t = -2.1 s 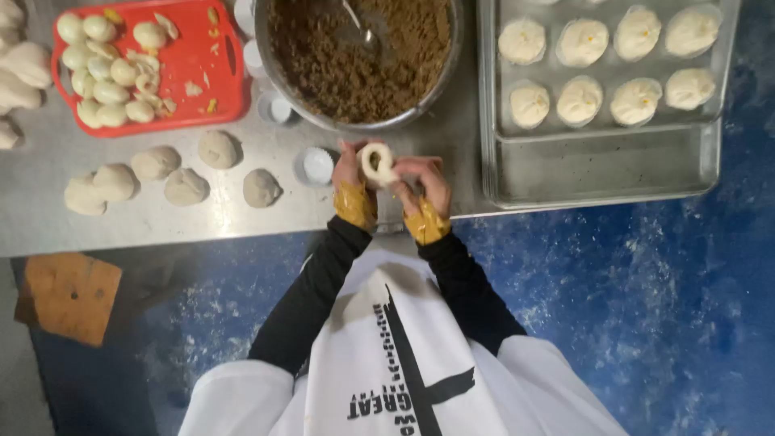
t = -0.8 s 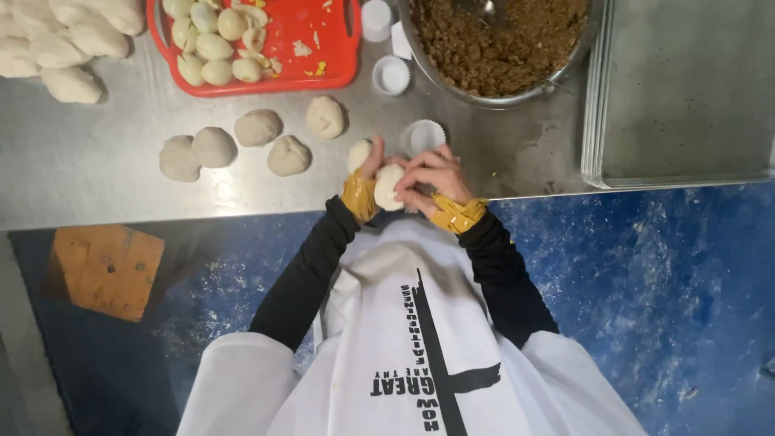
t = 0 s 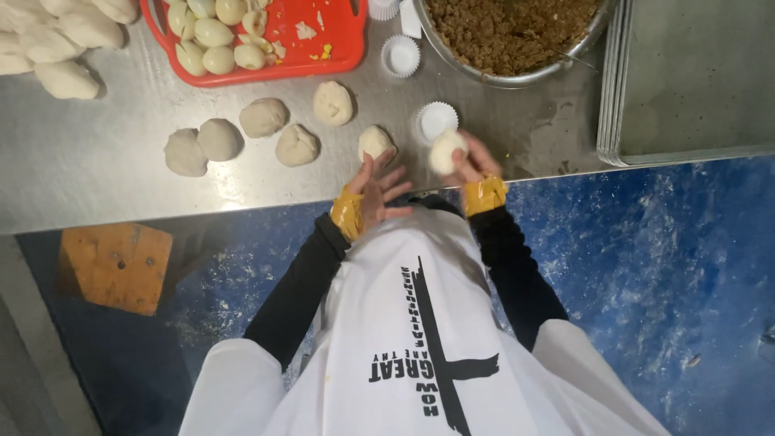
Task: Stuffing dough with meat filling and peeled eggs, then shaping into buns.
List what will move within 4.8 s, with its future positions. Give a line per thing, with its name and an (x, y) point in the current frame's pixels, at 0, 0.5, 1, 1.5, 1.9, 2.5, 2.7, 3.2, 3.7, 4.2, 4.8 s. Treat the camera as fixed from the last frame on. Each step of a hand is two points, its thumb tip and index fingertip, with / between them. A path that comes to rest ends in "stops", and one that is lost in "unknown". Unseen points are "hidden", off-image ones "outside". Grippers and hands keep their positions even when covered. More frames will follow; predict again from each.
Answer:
stuffed pleated bun: (447, 153) (443, 116) (425, 123) (582, 144) (635, 153) (635, 153) (635, 153) (635, 153) (635, 153) (635, 153) (622, 147)
stack of white paper liners: (436, 122) (436, 122) (403, 121) (407, 163) (422, 172) (433, 172) (420, 171) (429, 146) (451, 146) stops
round piece of dough: (333, 103) (333, 103) (333, 103) (333, 103) (333, 103) (333, 103) (333, 103) (333, 103) (325, 134) (357, 158) (391, 168)
left hand: (363, 156)/(392, 152) (345, 146)/(366, 143) (380, 107)/(401, 93) (408, 166)/(405, 142) (425, 173)/(422, 152) (406, 168)/(395, 146) (342, 162)/(331, 145) (261, 119)/(252, 107) (328, 141)/(323, 120) (350, 153)/(363, 142) (394, 162)/(396, 145)
right hand: (458, 151)/(457, 134) (439, 126)/(451, 101) (448, 116)/(436, 105) (612, 146)/(610, 133) (653, 172)/(671, 166) (445, 163)/(449, 151) (424, 165)/(425, 148) (434, 135)/(460, 111) (332, 140)/(339, 110) (370, 156)/(390, 122) (600, 159)/(634, 134)

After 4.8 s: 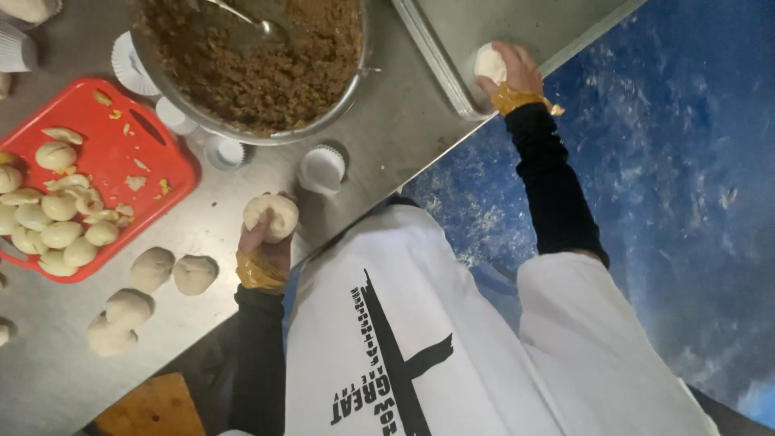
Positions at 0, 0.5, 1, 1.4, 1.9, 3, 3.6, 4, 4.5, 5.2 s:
stuffed pleated bun: (489, 64) (500, 98) (430, 239) (484, 161) (439, 99) (273, 213) stops
round piece of dough: (271, 217) (251, 226) (248, 214) (235, 220) (249, 237) (264, 197) (227, 218) (266, 222) (263, 248) (238, 212)
left hand: (264, 213)/(266, 194) (256, 224)/(246, 208) (250, 215)/(250, 197) (237, 225)/(235, 203) (250, 240)/(246, 224) (244, 222)/(257, 192) (198, 255)/(239, 199) (255, 242)/(247, 214) (253, 264)/(238, 226) (231, 221)/(227, 199)
right hand: (480, 86)/(495, 45) (528, 98)/(505, 83) (423, 245)/(421, 227) (495, 159)/(498, 120) (441, 100)/(443, 75) (247, 172)/(235, 140) (220, 243)/(176, 186) (271, 219)/(235, 169) (256, 244)/(237, 225) (322, 69)/(324, 51)

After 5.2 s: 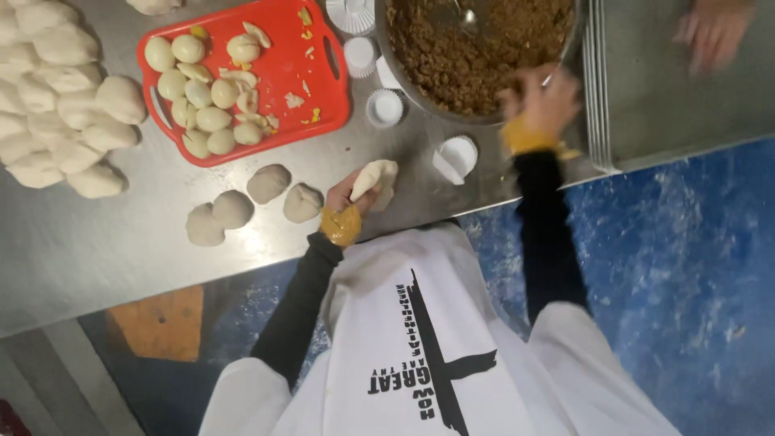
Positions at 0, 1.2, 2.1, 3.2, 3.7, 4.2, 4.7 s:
round piece of dough: (375, 182) (368, 181) (430, 137) (428, 135) (425, 131) (408, 125) (409, 130)
metal spoon: (546, 81) (522, 53) (512, 73) (479, 109) (480, 107) (485, 71) (464, 86)
left hand: (372, 188)/(373, 166) (371, 188)/(361, 167) (431, 147)/(426, 128) (429, 144)/(424, 123) (421, 138)/(417, 118) (407, 125)/(404, 106) (412, 134)/(406, 112)
right hand: (506, 90)/(518, 77) (539, 55)/(537, 47) (516, 91)/(517, 80) (494, 122)/(486, 109) (507, 106)/(497, 102) (497, 86)/(496, 71) (479, 95)/(475, 84)

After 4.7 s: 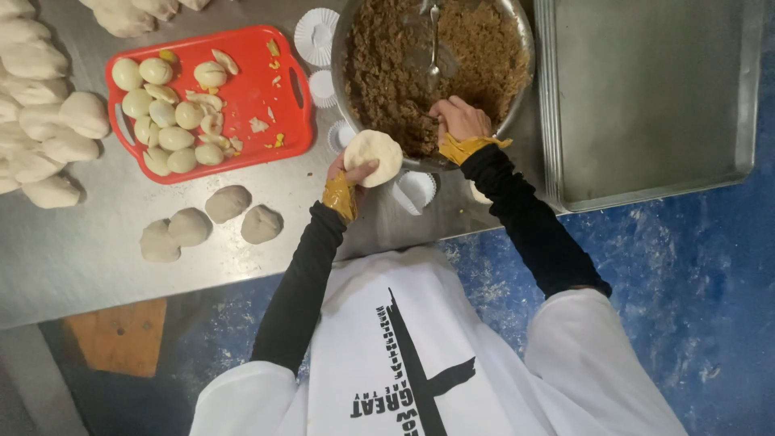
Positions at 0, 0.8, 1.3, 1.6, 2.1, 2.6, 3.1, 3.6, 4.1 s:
round piece of dough: (373, 157) (376, 158) (375, 143) (400, 107) (396, 108) (363, 139) (362, 137) (367, 123) (389, 109)
metal spoon: (430, 115) (431, 139) (448, 110) (448, 102) (428, 122) (433, 82) (418, 95) (436, 80) (414, 122)
left hand: (374, 162)/(370, 140) (376, 163)/(372, 143) (357, 136)/(365, 126) (379, 93)/(393, 90) (383, 103)/(390, 88) (353, 139)/(354, 120) (355, 139)/(355, 120) (355, 121)/(358, 106) (377, 102)/(383, 89)
right hand: (442, 124)/(438, 114) (448, 138)/(439, 134) (471, 120)/(463, 114) (468, 113)/(462, 107) (456, 146)/(453, 131) (449, 89)/(448, 76) (438, 95)/(434, 91) (457, 90)/(458, 87) (437, 150)/(433, 139)

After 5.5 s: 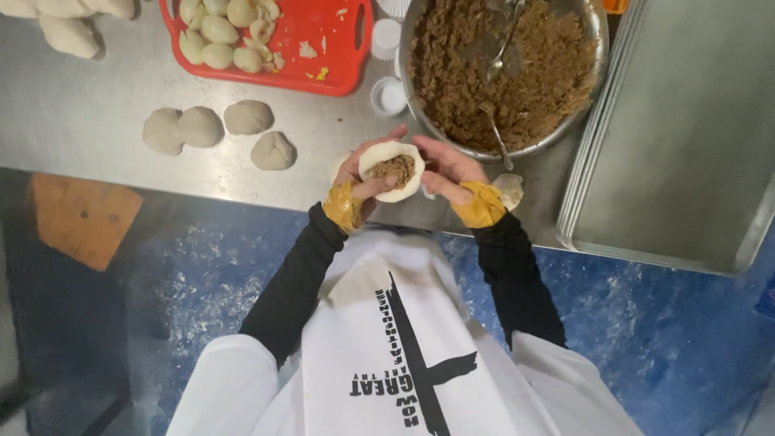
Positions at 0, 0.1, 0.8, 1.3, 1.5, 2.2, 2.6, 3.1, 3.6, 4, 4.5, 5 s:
round piece of dough: (391, 171) (382, 170) (281, 153) (209, 171) (183, 174) (182, 160) (177, 148) (206, 126) (201, 121) (196, 121) (183, 122) (148, 150)
boiled egg white piece: hidden hidden hidden hidden hidden (254, 39) (254, 10) (201, 108) (194, 109) (173, 121) (185, 120) (146, 148)
left hand: (390, 179)/(392, 138) (382, 180)/(385, 137) (272, 150)/(286, 127) (203, 175)/(211, 144) (175, 179)/(183, 148) (171, 160)/(183, 133) (159, 148)/(178, 126) (173, 102)/(211, 98) (198, 120)/(215, 95) (192, 110)/(220, 96) (187, 130)/(196, 92) (141, 161)/(150, 128)
right hand: (432, 167)/(426, 140) (417, 176)/(406, 148) (309, 155)/(305, 135) (251, 46)/(223, 34) (258, 34)/(236, 30) (262, 49)/(247, 29) (259, 29)/(261, 6) (205, 120)/(196, 102) (203, 112)/(195, 97) (194, 137)/(175, 127) (201, 127)/(181, 113) outside

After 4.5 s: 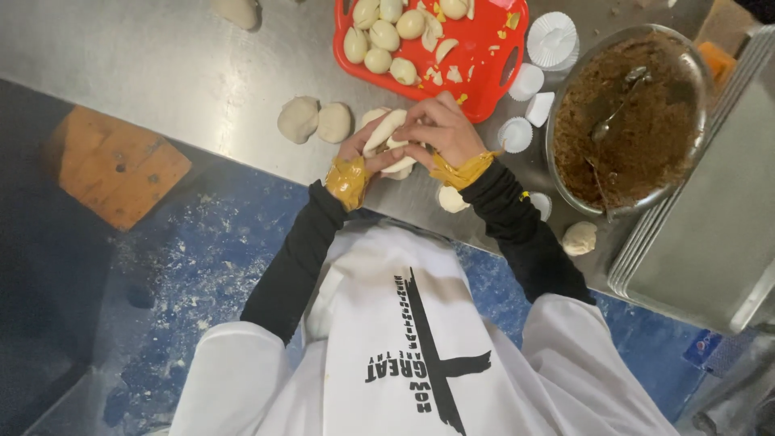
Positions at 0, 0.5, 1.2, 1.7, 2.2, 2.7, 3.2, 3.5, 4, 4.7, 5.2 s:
round piece of dough: (390, 142) (343, 157) (367, 117) (428, 147) (451, 169) (449, 173) (451, 175) (450, 176) (448, 181) (443, 174) (436, 163)
boiled egg white piece: (396, 142) (342, 155) (364, 116) (416, 147) (451, 165) (447, 169) hidden hidden hidden hidden hidden
yellow egg yolk piece: hidden hidden (407, 74) (431, 143) (467, 167) (464, 169) (462, 169) (460, 171) (455, 177) (448, 175) (443, 173)
left hand: (399, 153)/(401, 116) (343, 169)/(342, 134) (367, 131)/(366, 93) (433, 155)/(434, 119) (458, 175)/(461, 142) (456, 177)/(454, 148) (456, 177)/(459, 151) (466, 180)/(466, 155) (455, 185)/(459, 158) (450, 179)/(448, 130) (442, 171)/(438, 124)
right hand: (405, 151)/(398, 136) outside (414, 88)/(421, 63) (445, 144)/(443, 133) (471, 194)/(481, 153) (470, 190)/(474, 170) (478, 192)/(487, 178) (475, 186)/(478, 172) (472, 194)/(480, 180) (465, 180)/(473, 170) (457, 183)/(469, 172)

